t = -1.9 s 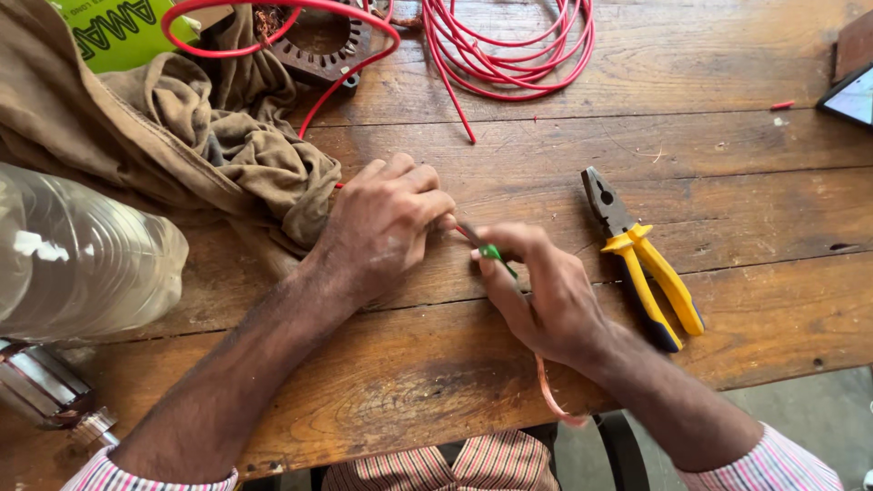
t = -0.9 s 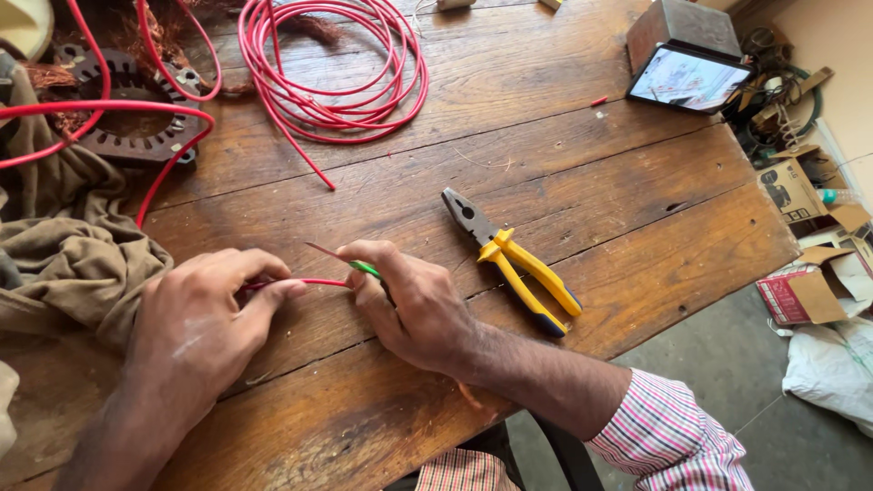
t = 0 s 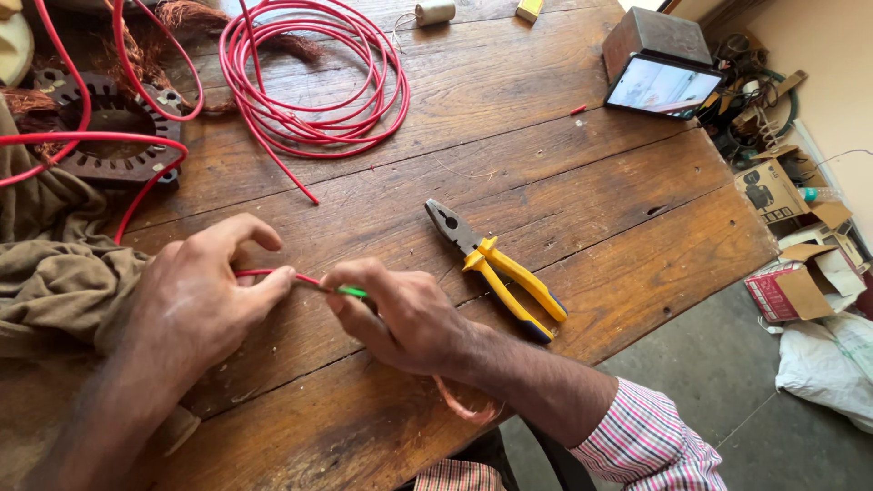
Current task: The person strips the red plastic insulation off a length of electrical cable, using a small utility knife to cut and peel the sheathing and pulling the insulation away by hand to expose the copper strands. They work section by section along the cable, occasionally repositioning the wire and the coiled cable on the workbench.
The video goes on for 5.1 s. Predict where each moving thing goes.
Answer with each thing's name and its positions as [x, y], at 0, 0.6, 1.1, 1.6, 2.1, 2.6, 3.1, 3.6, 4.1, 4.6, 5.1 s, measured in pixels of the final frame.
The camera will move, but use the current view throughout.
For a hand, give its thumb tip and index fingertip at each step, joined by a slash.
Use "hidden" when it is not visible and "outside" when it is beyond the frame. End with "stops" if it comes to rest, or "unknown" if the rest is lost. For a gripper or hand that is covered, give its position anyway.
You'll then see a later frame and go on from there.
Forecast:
green-handled utility knife: [346, 291] [347, 281] [347, 284] [348, 286] [348, 287] [347, 286] [347, 287] [347, 286] [347, 286] [347, 286] [380, 254]
right hand: [334, 309]/[333, 278] [339, 297]/[339, 269] [339, 298]/[339, 269] [338, 299]/[339, 272] [338, 301]/[335, 274] [336, 303]/[335, 274] [336, 303]/[336, 273] [336, 304]/[336, 274] [338, 302]/[336, 273] [339, 302]/[336, 274] [366, 260]/[367, 238]

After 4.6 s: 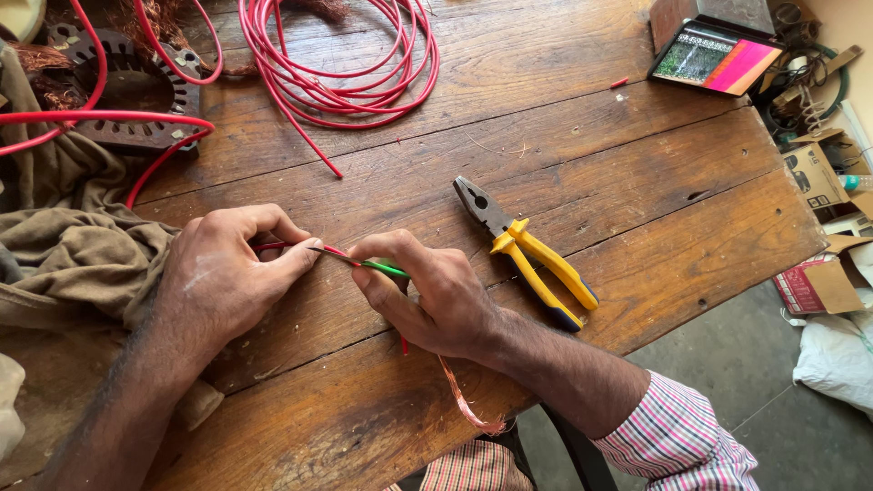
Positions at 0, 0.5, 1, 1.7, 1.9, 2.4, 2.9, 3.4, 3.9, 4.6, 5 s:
green-handled utility knife: [371, 265] [405, 233] [406, 232] [419, 228] [416, 230] [410, 239] [402, 243] [397, 245] [391, 247] stops
left hand: [313, 253]/[298, 246] [318, 252]/[298, 247] [321, 250]/[303, 245] [330, 246]/[313, 243] [331, 244]/[313, 241] [331, 244]/[314, 242] [330, 247]/[308, 246] [329, 246]/[308, 245] [327, 249]/[307, 245] stops
right hand: [362, 282]/[359, 253] [391, 239]/[393, 215] [393, 237]/[395, 214] [410, 236]/[415, 214] [405, 237]/[411, 215] [400, 244]/[402, 221] [395, 252]/[398, 224] [389, 256]/[393, 227] [382, 256]/[379, 219] [371, 261]/[368, 218] [371, 262]/[365, 220]

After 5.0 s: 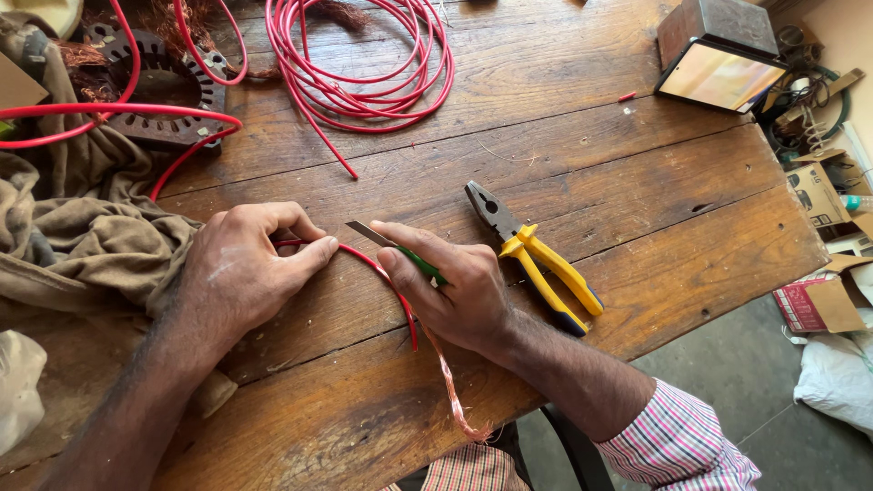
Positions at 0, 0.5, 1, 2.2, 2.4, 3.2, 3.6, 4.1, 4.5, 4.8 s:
right hand: [383, 261]/[378, 220] [382, 260]/[379, 222] [384, 258]/[382, 223] [386, 258]/[383, 219] [386, 258]/[383, 220] [386, 257]/[383, 221] [387, 256]/[385, 219] [392, 253]/[389, 209] [391, 255]/[385, 212] [392, 251]/[391, 203]

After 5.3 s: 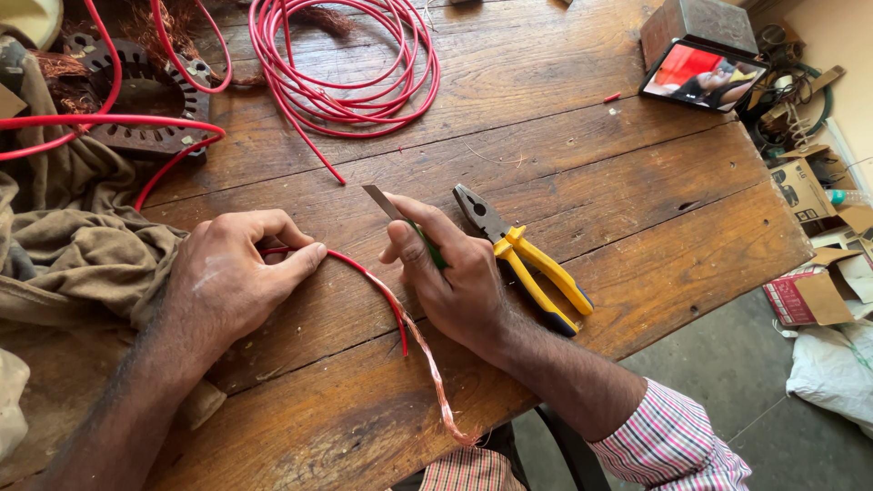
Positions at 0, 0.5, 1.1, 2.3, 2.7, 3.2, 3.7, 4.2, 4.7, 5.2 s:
green-handled utility knife: [411, 226] [407, 227] [418, 234] [384, 259] [381, 263] [403, 250] stops
red cable with exposed copper end: [341, 256] [341, 256] [349, 254] [323, 255] [328, 255] [337, 256] stops
right hand: [394, 235]/[388, 194] [391, 235]/[386, 193] [402, 236]/[397, 220] [384, 265]/[382, 243] [376, 264]/[372, 242] [388, 248]/[385, 229] [383, 251]/[381, 231] [381, 252]/[380, 229] [375, 255]/[371, 219] [375, 257]/[372, 229]

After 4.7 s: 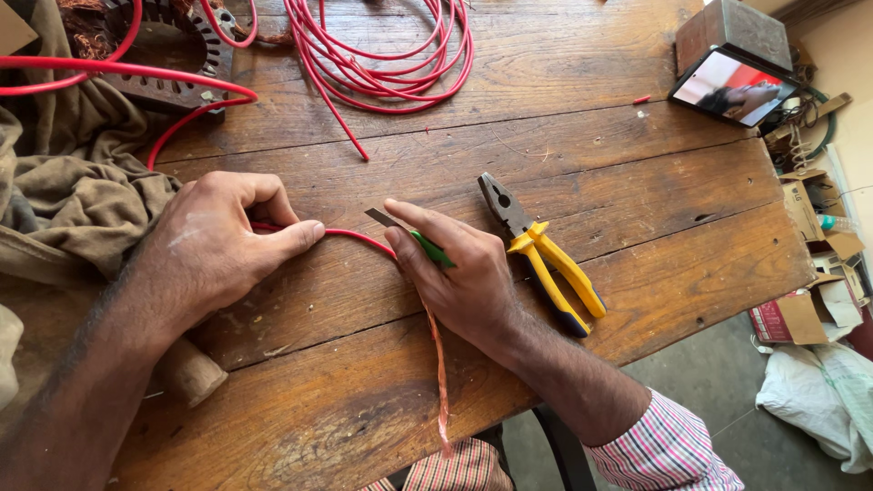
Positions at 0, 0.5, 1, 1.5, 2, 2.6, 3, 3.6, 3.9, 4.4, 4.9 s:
green-handled utility knife: [416, 237] [415, 239] [429, 232] [419, 237] [413, 238] [405, 249] [388, 243] [392, 238] [393, 238] [394, 238] [401, 220]
left hand: [324, 234]/[285, 242] [323, 233]/[284, 243] [325, 227]/[295, 236] [333, 224]/[302, 229] [334, 224]/[303, 229] [338, 223]/[303, 221] [325, 228]/[284, 246] stops
right hand: [393, 237]/[391, 200] [392, 239]/[391, 210] [403, 230]/[402, 208] [400, 236]/[393, 213] [391, 237]/[384, 216] [383, 243]/[371, 221] [370, 247]/[363, 224] [370, 243]/[365, 212] [366, 243]/[366, 214] [367, 243]/[366, 214] [369, 220]/[369, 199]

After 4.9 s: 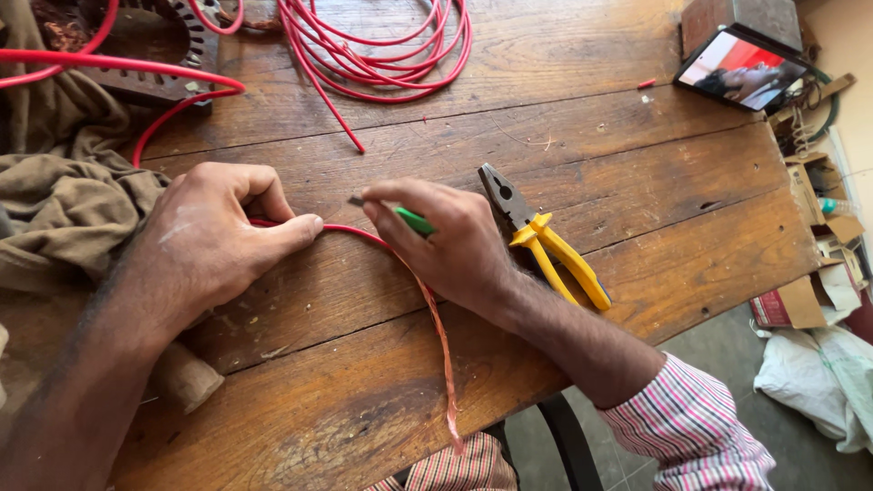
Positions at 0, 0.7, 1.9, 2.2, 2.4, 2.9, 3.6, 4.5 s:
green-handled utility knife: [400, 214] [401, 217] [400, 222] [415, 217] [428, 208] [399, 229] [395, 230] [384, 230]
left hand: [323, 225]/[280, 241] [321, 228]/[277, 244] [321, 226]/[277, 241] [322, 223]/[288, 232] [323, 225]/[287, 237] [329, 220]/[297, 224] stops
right hand: [366, 214]/[366, 192] [375, 219]/[375, 182] [380, 224]/[373, 199] [394, 212]/[393, 197] [404, 200]/[401, 188] [381, 233]/[371, 212] [383, 231]/[364, 212] [387, 236]/[354, 214]

